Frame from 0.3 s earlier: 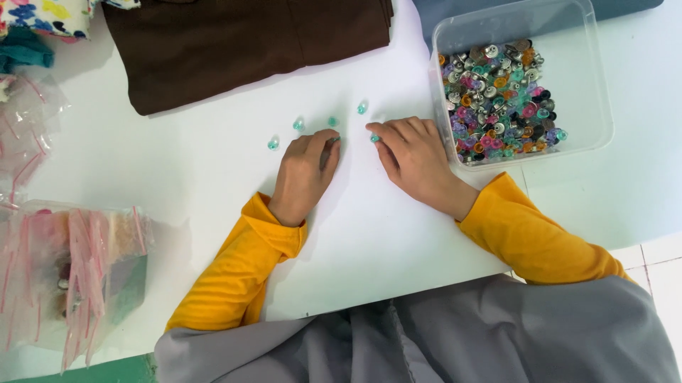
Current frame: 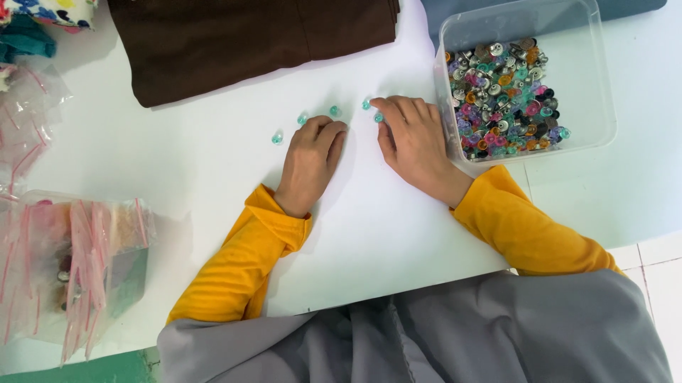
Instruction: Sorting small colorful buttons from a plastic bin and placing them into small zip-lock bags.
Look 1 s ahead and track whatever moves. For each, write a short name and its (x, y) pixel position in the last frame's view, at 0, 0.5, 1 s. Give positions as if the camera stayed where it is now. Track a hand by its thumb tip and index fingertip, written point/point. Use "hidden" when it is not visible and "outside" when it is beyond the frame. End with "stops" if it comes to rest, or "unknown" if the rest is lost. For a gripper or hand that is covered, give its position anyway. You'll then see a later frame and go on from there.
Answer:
small translucent teal button: (378, 118) (380, 104) (373, 111)
left hand: (341, 134)/(342, 126) (338, 128)/(341, 110) (343, 130)/(344, 104)

